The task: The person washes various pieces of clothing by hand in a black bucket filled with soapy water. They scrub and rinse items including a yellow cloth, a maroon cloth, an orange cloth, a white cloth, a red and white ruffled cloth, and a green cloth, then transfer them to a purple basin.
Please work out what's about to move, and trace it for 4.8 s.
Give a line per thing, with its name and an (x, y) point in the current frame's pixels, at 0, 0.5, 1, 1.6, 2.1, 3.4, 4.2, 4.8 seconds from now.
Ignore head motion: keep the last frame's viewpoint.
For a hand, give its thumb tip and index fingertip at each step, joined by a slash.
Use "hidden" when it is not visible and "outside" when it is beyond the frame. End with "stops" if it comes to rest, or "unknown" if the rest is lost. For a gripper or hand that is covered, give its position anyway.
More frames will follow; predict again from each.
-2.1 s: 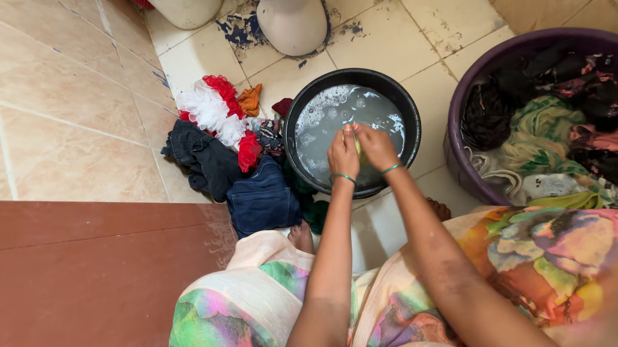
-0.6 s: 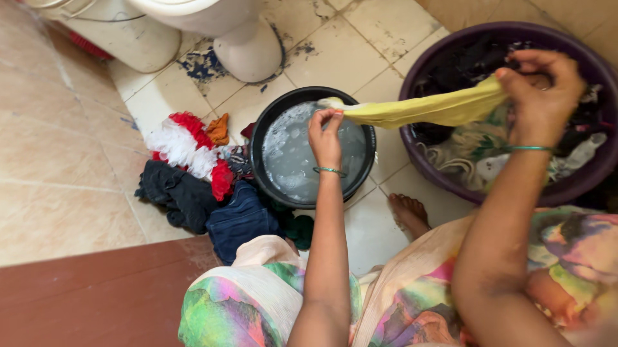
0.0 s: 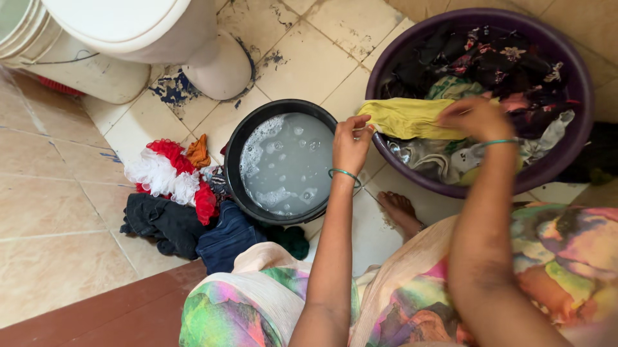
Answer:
yellow cloth: (415, 118) (440, 97) (434, 112) (448, 114) (452, 114) hidden hidden hidden
white patterned cloth: (208, 173) (208, 173) (208, 173) (208, 173) (208, 173) (217, 184) (236, 184) (228, 168)
left hand: (370, 128)/(366, 118) (370, 129)/(369, 122) (368, 129)/(368, 120) (367, 135)/(367, 128) (338, 153)/(337, 147) (210, 186)/(203, 183) (226, 189)/(231, 201) (211, 188)/(212, 185)
right hand: (442, 124)/(443, 117) (496, 69)/(501, 76) (437, 119)/(439, 113) (423, 131)/(428, 113) (416, 122)/(419, 113) (258, 182)/(255, 181) (261, 185)/(261, 183) (260, 154)/(256, 158)

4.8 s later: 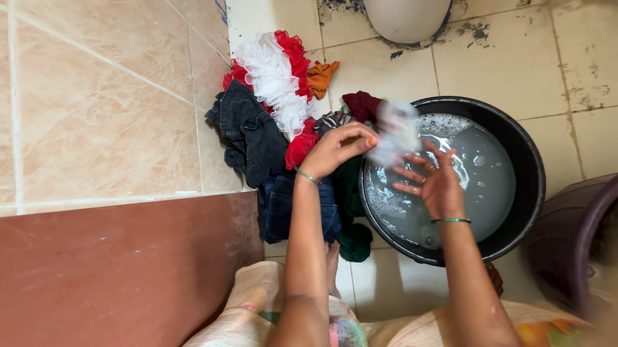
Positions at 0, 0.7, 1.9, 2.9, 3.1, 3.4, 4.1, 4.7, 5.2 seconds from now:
orange cloth: (321, 78) (321, 78) (327, 81) (263, 136) (275, 190) (259, 175) (437, 214) (430, 198) (452, 229)
maroon cloth: (361, 104) (377, 117) (415, 212) hidden hidden hidden (432, 273) stops
red and white ruffled cloth: (276, 89) (276, 89) (276, 89) (290, 124) (297, 135) (305, 161) (309, 170) stops
left hand: (363, 141)/(364, 136) (368, 122)/(370, 109) (333, 98)/(314, 68) (251, 143)/(249, 136) (267, 182)/(257, 186) (294, 179)/(280, 179) (422, 206)/(415, 198) (424, 252)/(422, 227) (436, 241)/(429, 226)
right hand: (450, 154)/(424, 144) (413, 205)/(419, 199) (411, 219)/(417, 216) (406, 200)/(406, 197) (411, 200)/(418, 191) (419, 202)/(427, 193) (490, 226)/(468, 204) (444, 225)/(458, 210) (466, 213)/(459, 204)

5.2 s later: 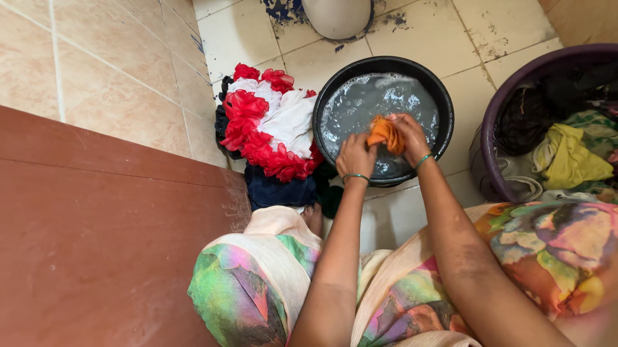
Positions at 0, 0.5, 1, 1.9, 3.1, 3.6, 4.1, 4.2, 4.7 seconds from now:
orange cloth: (384, 133) (375, 140) (373, 142) hidden (377, 121) (377, 118) (377, 115) (376, 115) (375, 122)
left hand: (376, 146)/(367, 137) (368, 152)/(364, 146) (348, 130)/(350, 122) (373, 149)/(369, 140) (358, 135)/(357, 110) (358, 154)/(355, 136) (353, 123)/(354, 104) (356, 126)/(353, 104) (360, 148)/(356, 140)
right hand: (394, 121)/(389, 119) (389, 129)/(388, 126) (383, 144)/(386, 135) (410, 128)/(412, 129) (397, 124)/(398, 106) (402, 142)/(404, 140) (406, 107)/(397, 94) (401, 110)/(394, 96) (395, 131)/(398, 136)

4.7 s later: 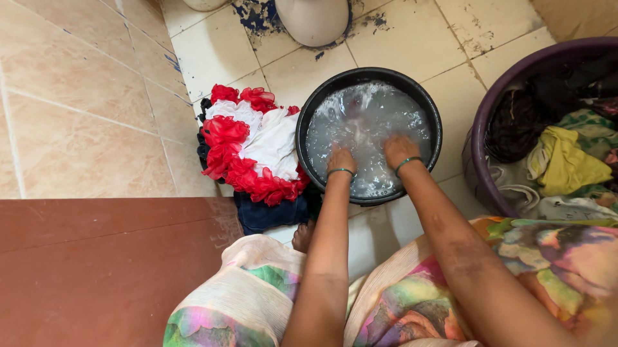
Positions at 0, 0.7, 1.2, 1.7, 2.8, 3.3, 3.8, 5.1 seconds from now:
orange cloth: (364, 137) (364, 144) (378, 140) (367, 135) (395, 129) (403, 139) (478, 91) hidden
left hand: (352, 158)/(347, 149) (354, 142)/(348, 123) (378, 166)/(372, 125) (362, 145)/(349, 125) (372, 150)/(373, 145) (380, 185)/(375, 168) (373, 184)/(366, 171) (377, 146)/(376, 142)
right hand: (387, 139)/(391, 142) (362, 152)/(360, 130) (387, 127)/(389, 130) (376, 117)/(375, 122) (390, 121)/(391, 103) (400, 111)/(399, 119) (464, 87)/(491, 72) (502, 109)/(493, 106)

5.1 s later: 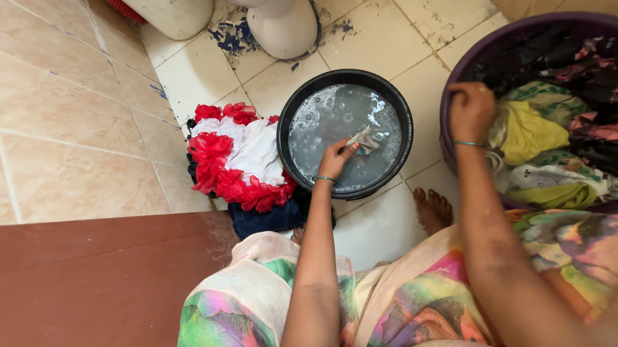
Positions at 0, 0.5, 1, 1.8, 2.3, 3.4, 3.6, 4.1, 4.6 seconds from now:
white patterned cloth: (363, 141) (338, 134) (347, 131) (359, 138) (348, 141) (341, 139) (343, 142) (335, 141) (340, 134)
left hand: (355, 145)/(355, 141) (335, 142)/(329, 127) (345, 144)/(338, 131) (323, 136)/(315, 128) (347, 145)/(344, 135) (308, 140)/(312, 132) (317, 140)/(313, 135) (314, 152)/(306, 124) (328, 155)/(304, 127)
right hand: (461, 93)/(453, 91) (354, 150)/(350, 126) (361, 132)/(364, 120) (381, 114)/(373, 107) (354, 143)/(348, 132) (359, 143)/(358, 140) (364, 128)/(367, 125) (363, 140)/(359, 135) (379, 144)/(368, 99)

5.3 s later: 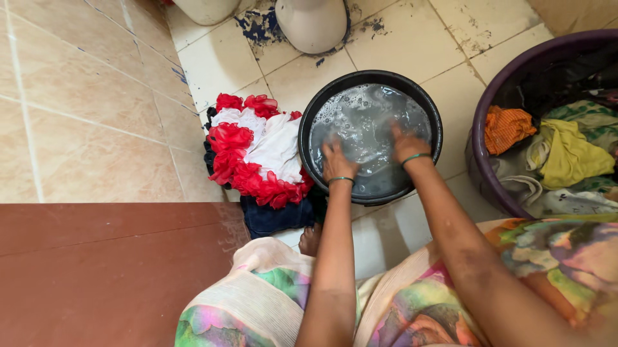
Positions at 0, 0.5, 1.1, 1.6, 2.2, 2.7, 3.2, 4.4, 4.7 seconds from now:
white patterned cloth: (367, 140) (367, 135) (368, 135) (369, 134) (357, 142) (353, 148) (367, 137) (390, 142) (401, 149)
left hand: (354, 161)/(338, 139) (347, 149)/(341, 130) (349, 163)/(349, 154) (303, 144)/(304, 134) (339, 156)/(345, 153) (343, 159)/(342, 159) (306, 141)/(308, 131) (378, 179)/(357, 152) (373, 179)/(358, 163)
right hand: (401, 149)/(395, 121) (397, 150)/(384, 109) (395, 151)/(389, 148) (436, 96)/(422, 94) (390, 139)/(382, 138) (393, 151)/(392, 149) (424, 108)/(417, 105) (376, 157)/(369, 151) (378, 164)/(377, 158)

